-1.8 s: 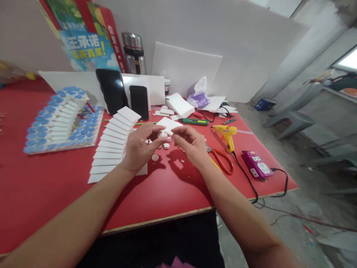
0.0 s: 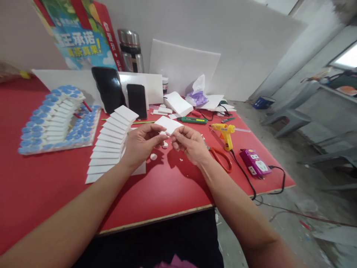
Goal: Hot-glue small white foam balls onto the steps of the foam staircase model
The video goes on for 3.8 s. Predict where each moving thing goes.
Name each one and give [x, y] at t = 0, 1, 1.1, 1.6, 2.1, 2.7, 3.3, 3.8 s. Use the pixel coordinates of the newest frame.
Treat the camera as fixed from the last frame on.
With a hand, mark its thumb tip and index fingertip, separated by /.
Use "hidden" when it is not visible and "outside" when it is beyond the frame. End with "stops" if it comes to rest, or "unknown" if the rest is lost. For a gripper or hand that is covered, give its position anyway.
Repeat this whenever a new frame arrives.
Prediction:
small white foam ball: [163, 134] [173, 153] [173, 156] [174, 161] [170, 158] [167, 145] [169, 138] [169, 139]
left hand: [169, 136]/[165, 131] [177, 160]/[182, 129] [177, 162]/[182, 131] [178, 167]/[181, 132] [173, 164]/[186, 136] [170, 147]/[172, 141] [168, 143]/[171, 135] [167, 141]/[170, 134]
right hand: [172, 132]/[175, 136] [177, 152]/[173, 145] [175, 155]/[172, 149] [182, 133]/[188, 147] [179, 137]/[182, 138] [213, 142]/[211, 146] [204, 147]/[208, 152] [210, 150]/[200, 143]

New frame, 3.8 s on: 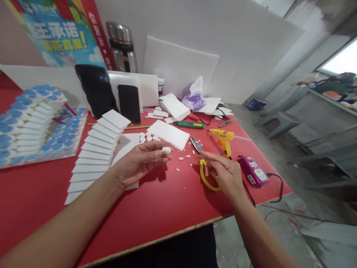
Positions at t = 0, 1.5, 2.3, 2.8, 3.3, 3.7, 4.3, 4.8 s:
scissors with yellow and red handles: [206, 162] [192, 173] [189, 175] [206, 167] [208, 164] [205, 165] [206, 167] [208, 172]
left hand: [164, 154]/[167, 145] [171, 153]/[169, 148] [172, 156]/[170, 154] [171, 158]/[170, 150] [170, 154]/[171, 146] [170, 154]/[168, 148] [165, 151]/[168, 142] [165, 150]/[165, 142]
right hand: [210, 160]/[199, 153] [177, 194]/[188, 160] [179, 184]/[184, 161] [196, 169]/[203, 156] [206, 166]/[211, 158] [202, 168]/[208, 164] [209, 174]/[209, 166] [196, 178]/[202, 158]

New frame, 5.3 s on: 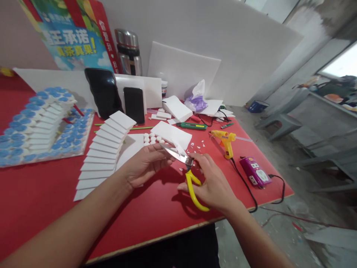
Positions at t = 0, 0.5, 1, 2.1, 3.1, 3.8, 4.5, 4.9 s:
small white foam ball: [172, 151] [170, 151] [173, 152] [173, 151] [174, 152] [157, 154] hidden hidden
scissors with yellow and red handles: [193, 172] [192, 172] [206, 169] [193, 173] [196, 174] [209, 163] stops
left hand: [173, 155]/[174, 148] [174, 153]/[172, 149] [175, 157]/[172, 148] [177, 154]/[173, 147] [178, 155]/[174, 150] [162, 157]/[165, 157] [153, 137]/[156, 141] [148, 131]/[143, 135]
right hand: [179, 182]/[189, 156] [182, 178]/[188, 158] [194, 169]/[200, 156] [177, 182]/[189, 155] [186, 174]/[190, 156] [208, 165]/[211, 160] [197, 151]/[198, 152] [186, 139]/[183, 141]

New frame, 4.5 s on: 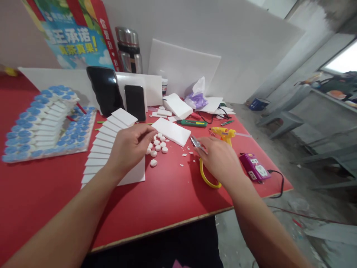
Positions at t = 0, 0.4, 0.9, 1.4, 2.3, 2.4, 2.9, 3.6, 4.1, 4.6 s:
left hand: [154, 133]/[156, 137] [148, 127]/[144, 130] [170, 141]/[168, 131] [161, 136]/[158, 140] [153, 130]/[153, 132] [156, 133]/[155, 134] [162, 136]/[162, 140] [183, 164]/[187, 164] [202, 165]/[186, 139] [199, 159]/[181, 135]
right hand: [197, 147]/[197, 148] [186, 136]/[183, 138] [175, 134]/[180, 142] [182, 132]/[186, 136] [180, 138]/[179, 136] [179, 138]/[178, 137] [170, 149]/[162, 138] [214, 173]/[211, 156] [215, 174]/[212, 158] [215, 170]/[212, 155]

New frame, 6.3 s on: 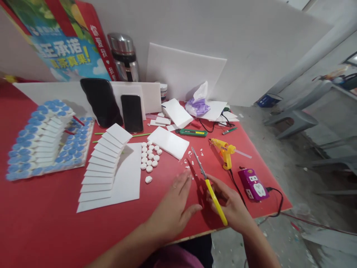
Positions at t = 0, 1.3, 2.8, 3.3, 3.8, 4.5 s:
scissors with yellow and red handles: [209, 186] [220, 177] [233, 182] [223, 187] [208, 189] [222, 193]
left hand: [199, 203]/[193, 175] [207, 163]/[204, 149] [216, 196]/[203, 170] [219, 204]/[222, 198] [201, 172]/[199, 167] [173, 157]/[175, 154]
right hand: [207, 197]/[203, 177] [216, 190]/[215, 168] [231, 199]/[228, 170] [228, 199]/[222, 172] [209, 196]/[208, 173] [223, 198]/[222, 177]

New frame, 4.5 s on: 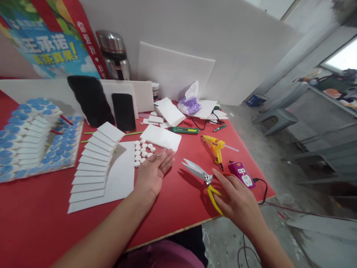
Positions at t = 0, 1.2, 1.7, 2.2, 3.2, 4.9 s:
scissors with yellow and red handles: [213, 185] [200, 161] [200, 161] [196, 160] [198, 157] [198, 157]
left hand: [166, 154]/[168, 151] [233, 242]/[235, 233] [164, 210]/[174, 204] [87, 176]/[71, 153] [107, 177]/[81, 157] unknown

